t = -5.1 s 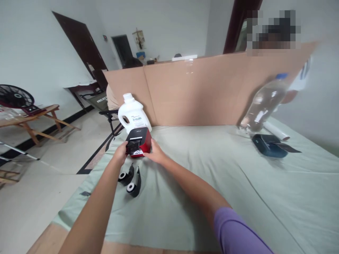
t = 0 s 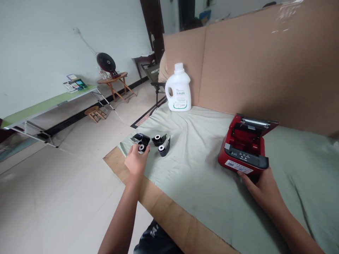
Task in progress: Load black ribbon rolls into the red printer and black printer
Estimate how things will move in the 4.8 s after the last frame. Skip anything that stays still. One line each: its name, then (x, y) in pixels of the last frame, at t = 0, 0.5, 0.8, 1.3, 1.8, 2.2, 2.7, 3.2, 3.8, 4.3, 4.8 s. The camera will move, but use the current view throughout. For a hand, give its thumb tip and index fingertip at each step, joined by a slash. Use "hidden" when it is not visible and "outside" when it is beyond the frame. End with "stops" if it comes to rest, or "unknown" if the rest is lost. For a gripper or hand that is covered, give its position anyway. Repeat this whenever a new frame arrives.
red and black printer: (245, 148) (245, 148) (245, 151) (250, 154) (250, 154) (250, 154) (250, 154) (250, 154) (250, 154) (253, 143) (252, 147)
black ribbon roll: (142, 145) (145, 152) stops
black ribbon roll: (163, 150) (163, 150) (163, 148) (187, 145) (240, 141) (254, 135) (259, 128) (250, 141) (245, 145) (248, 148) hidden
left hand: (147, 146)/(142, 148) (149, 152)/(147, 144) (164, 155)/(162, 144) (197, 152)/(190, 148) (251, 152)/(248, 142) (247, 138)/(246, 127) (248, 142)/(242, 121) (259, 170)/(265, 171) (254, 167)/(258, 170) (258, 169)/(262, 175) (249, 180)/(266, 190)
right hand: (240, 170)/(248, 158) (239, 170)/(248, 159) (239, 169)/(247, 158) (288, 147)/(306, 130) (245, 141)/(240, 139) (258, 134)/(257, 133) (263, 131)/(254, 127) (249, 138)/(242, 137) (243, 143)/(237, 143) (279, 122)/(286, 133) (271, 140)/(280, 149)

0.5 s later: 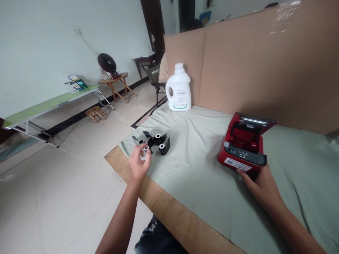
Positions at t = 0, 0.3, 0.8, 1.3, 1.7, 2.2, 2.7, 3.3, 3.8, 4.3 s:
red and black printer: (244, 147) (244, 149) (248, 151) (248, 151) (248, 151) (248, 151) (248, 151) (248, 151) (251, 140) (250, 144)
black ribbon roll: (164, 148) (164, 147) (187, 143) (239, 139) (252, 133) (257, 126) (248, 140) (244, 143) (246, 146) hidden
left hand: (150, 150)/(148, 143) (164, 154)/(162, 143) (197, 150)/(190, 147) (250, 150)/(247, 140) (245, 136)/(245, 125) (247, 140)/(241, 119) (257, 167)/(263, 168) (252, 164)/(256, 167) (257, 166)/(260, 172) (247, 177)/(264, 187)
right hand: (238, 168)/(247, 157) (238, 167)/(246, 156) (284, 144)/(301, 127) (243, 139)/(239, 137) (256, 132)/(255, 131) (261, 129)/(253, 125) (248, 137)/(241, 135) (242, 142)/(237, 142) (277, 121)/(284, 131) (269, 138)/(278, 147)

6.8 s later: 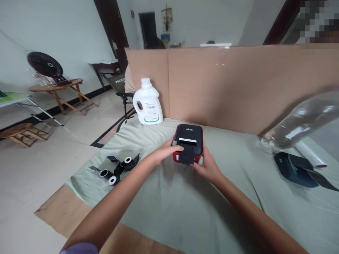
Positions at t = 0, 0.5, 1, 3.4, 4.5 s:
red and black printer: (189, 143) (145, 129) stops
small black printer: (295, 170) (295, 170) (295, 170) (210, 166) (209, 167)
left hand: (184, 148)/(184, 136) (138, 132)/(141, 127) (131, 126)/(136, 123) outside (193, 168)/(198, 160)

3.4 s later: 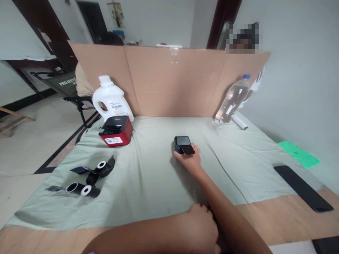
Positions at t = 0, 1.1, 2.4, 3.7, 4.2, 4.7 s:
black ribbon roll: hidden hidden (183, 142) (178, 136) (111, 184) (113, 179)
left hand: (227, 246)/(222, 229) (171, 153)/(174, 146) (173, 142)/(176, 133) (177, 141)/(172, 137) (121, 180)/(113, 180) (118, 181)/(104, 181)
right hand: (176, 152)/(185, 148) (181, 159)/(187, 141) (177, 156)/(185, 142) stops

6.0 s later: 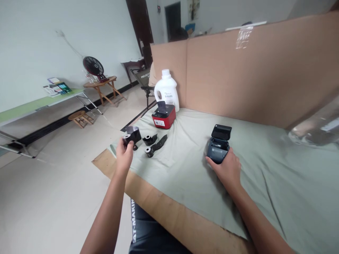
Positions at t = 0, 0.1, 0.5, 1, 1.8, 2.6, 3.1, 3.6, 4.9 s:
black ribbon roll: (131, 138) (142, 136) (222, 140) (221, 144) (217, 146) (220, 145) hidden hidden hidden
left hand: (134, 140)/(133, 138) (147, 136)/(143, 130) (226, 134)/(223, 137) (220, 162)/(212, 155) (218, 167)/(218, 162) (219, 167)/(218, 168) (220, 169)/(220, 171) (220, 171)/(221, 172) (215, 144)/(215, 138)
right hand: (209, 157)/(226, 149) (212, 159)/(225, 150) (235, 148)/(230, 138) (226, 143)/(222, 138) (223, 143)/(220, 143) (226, 135)/(233, 132) (225, 145)/(221, 138) (223, 148)/(225, 144) (224, 148)/(222, 147)

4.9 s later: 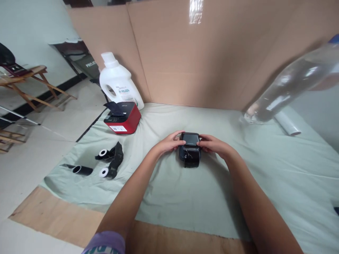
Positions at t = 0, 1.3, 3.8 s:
small black printer: (189, 147) (190, 149) (275, 141)
left hand: (186, 142)/(186, 132) (187, 143)/(185, 133) (113, 113)/(116, 113)
right hand: (195, 144)/(194, 142) (202, 155)/(197, 142) (129, 133)/(135, 117)

